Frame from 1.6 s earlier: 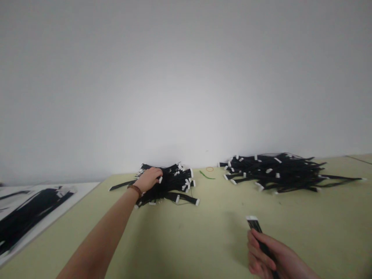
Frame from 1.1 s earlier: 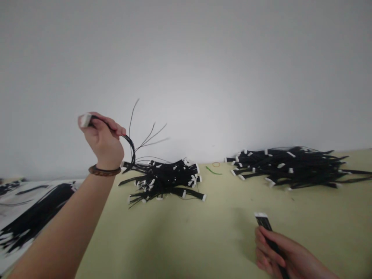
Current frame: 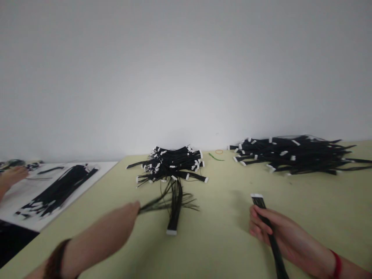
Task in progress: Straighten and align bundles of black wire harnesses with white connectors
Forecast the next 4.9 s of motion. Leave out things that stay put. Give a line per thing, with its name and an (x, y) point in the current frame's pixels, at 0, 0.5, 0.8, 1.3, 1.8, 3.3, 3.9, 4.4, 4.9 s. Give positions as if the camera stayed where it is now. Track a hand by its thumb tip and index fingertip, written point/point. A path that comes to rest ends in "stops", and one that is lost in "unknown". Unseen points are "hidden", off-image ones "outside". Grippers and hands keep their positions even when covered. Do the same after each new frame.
bundle of black wire harnesses with white connectors: (272, 240) (268, 233) (271, 233) (224, 224) (306, 178) (225, 221) (242, 190) (257, 199) (240, 189)
black wire harness with white connectors: (142, 208) (155, 208) hidden hidden hidden hidden hidden hidden hidden
black wire harness with white connectors: (176, 206) (176, 206) (174, 199) (207, 213) hidden hidden hidden hidden hidden
black wire harness with white connectors: (188, 175) (188, 175) (188, 175) (188, 175) (188, 175) (188, 175) (188, 175) (176, 182) (207, 172)
left hand: (139, 218)/(142, 215) (175, 216)/(167, 215) (165, 221)/(167, 217) (193, 194)/(195, 178) (166, 167)/(168, 162) (156, 153)/(157, 146) (135, 161)/(134, 156) (188, 181)/(189, 175) (216, 173)/(218, 174)
right hand: (252, 207)/(261, 222) (253, 210)/(260, 225) (256, 209)/(263, 229) (206, 183)/(186, 201) (314, 119)/(298, 138) (202, 201)/(187, 191) (222, 157)/(228, 166) (240, 148)/(253, 166) (232, 154)/(234, 157)

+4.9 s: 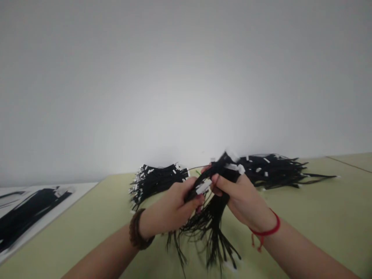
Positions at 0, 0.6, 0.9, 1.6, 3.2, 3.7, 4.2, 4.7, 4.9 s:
bundle of black wire harnesses with white connectors: (218, 208) (236, 199) (270, 173) (310, 208) (196, 171) (164, 176) hidden hidden hidden
black wire harness with white connectors: (189, 194) (207, 228) hidden (220, 245) hidden hidden hidden hidden hidden
black wire harness with white connectors and loose strands: hidden hidden hidden hidden hidden hidden hidden (115, 146) (143, 149)
left hand: (200, 193)/(202, 194) (206, 188)/(208, 196) (170, 175)/(174, 181) (218, 237)/(226, 231) (177, 184)/(178, 178) (159, 180)/(159, 174) (172, 175)/(172, 170) (111, 132)/(111, 129) (124, 127)/(128, 124)
right hand: (211, 176)/(213, 178) (246, 147)/(241, 153) (314, 123)/(302, 132) (321, 132)/(303, 138) (237, 216)/(231, 182) (233, 235)/(228, 233) unknown

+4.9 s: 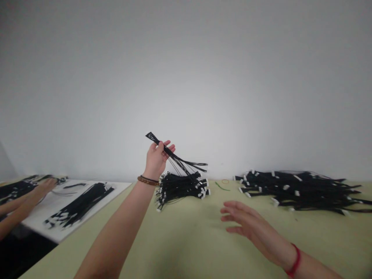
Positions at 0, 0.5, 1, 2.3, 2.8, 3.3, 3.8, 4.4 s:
black wire harness with white connectors and loose strands: (172, 156) (207, 181) (209, 177) (230, 196) (241, 204) (243, 210) (252, 218) (255, 226)
left hand: (162, 140)/(163, 137) (197, 154)/(194, 155) (193, 157)/(196, 159) (232, 174)/(233, 180) (246, 189)/(246, 192) (248, 190)/(237, 194) (249, 190)/(242, 195) (240, 183)/(238, 190)
right hand: (230, 208)/(224, 206) (239, 190)/(234, 180) (250, 184)/(243, 183) (240, 189)/(230, 178) (240, 198)/(242, 197) (238, 200)/(245, 206) (236, 198)/(238, 204) (235, 199)/(236, 212)

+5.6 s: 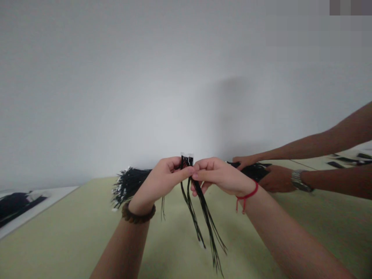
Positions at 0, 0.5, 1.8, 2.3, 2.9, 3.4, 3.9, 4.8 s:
black wire harness with white connectors and loose strands: (196, 198) (194, 201) (184, 193) (185, 195) (200, 201) (214, 197) (197, 197) (216, 189)
left hand: (196, 169)/(193, 176) (193, 176)/(195, 183) (170, 163)/(171, 173) (166, 161)/(166, 171) (189, 169)/(190, 178) (191, 176)/(189, 180) (188, 162)/(188, 166) (187, 165)/(194, 170)
right hand: (189, 174)/(189, 182) (193, 172)/(198, 181) (189, 174)/(191, 167) (185, 186)/(183, 182) (183, 179)/(188, 182) (196, 174)/(201, 182) (184, 178)/(188, 179) (198, 155)/(200, 171)

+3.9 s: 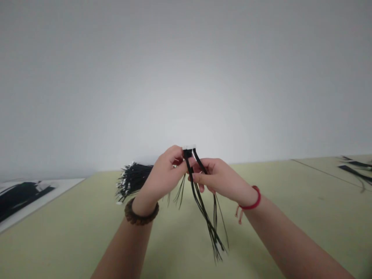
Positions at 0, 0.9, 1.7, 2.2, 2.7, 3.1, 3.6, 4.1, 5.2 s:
black wire harness with white connectors and loose strands: (201, 194) (220, 187) (216, 193) (228, 185) (229, 184) (217, 201) (214, 193) (164, 163) (159, 154)
left hand: (193, 159)/(192, 163) (191, 162)/(198, 167) (202, 188)/(202, 165) (190, 166)/(190, 163) (165, 181)/(164, 176) (206, 177)/(208, 172) (198, 163)/(199, 170) unknown
right hand: (188, 175)/(191, 176) (203, 153)/(204, 168) (201, 154)/(199, 169) (205, 152)/(202, 160) (208, 151)/(205, 155) (197, 162)/(195, 171) (192, 164)/(200, 184) (200, 189)/(198, 187) (205, 166)/(198, 161)

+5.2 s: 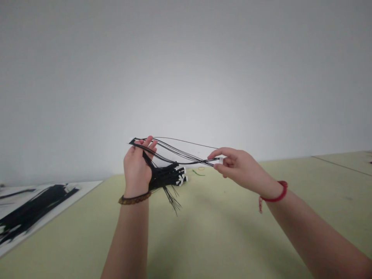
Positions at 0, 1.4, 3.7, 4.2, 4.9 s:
black wire harness with white connectors and loose strands: (171, 155) (181, 164) (190, 185) (191, 185) (202, 193)
left hand: (142, 140)/(144, 143) (152, 141)/(155, 150) (189, 149)/(186, 166) (191, 149)/(187, 165) (213, 162)/(208, 175)
right hand: (217, 165)/(209, 160) (228, 147)/(229, 138) unknown

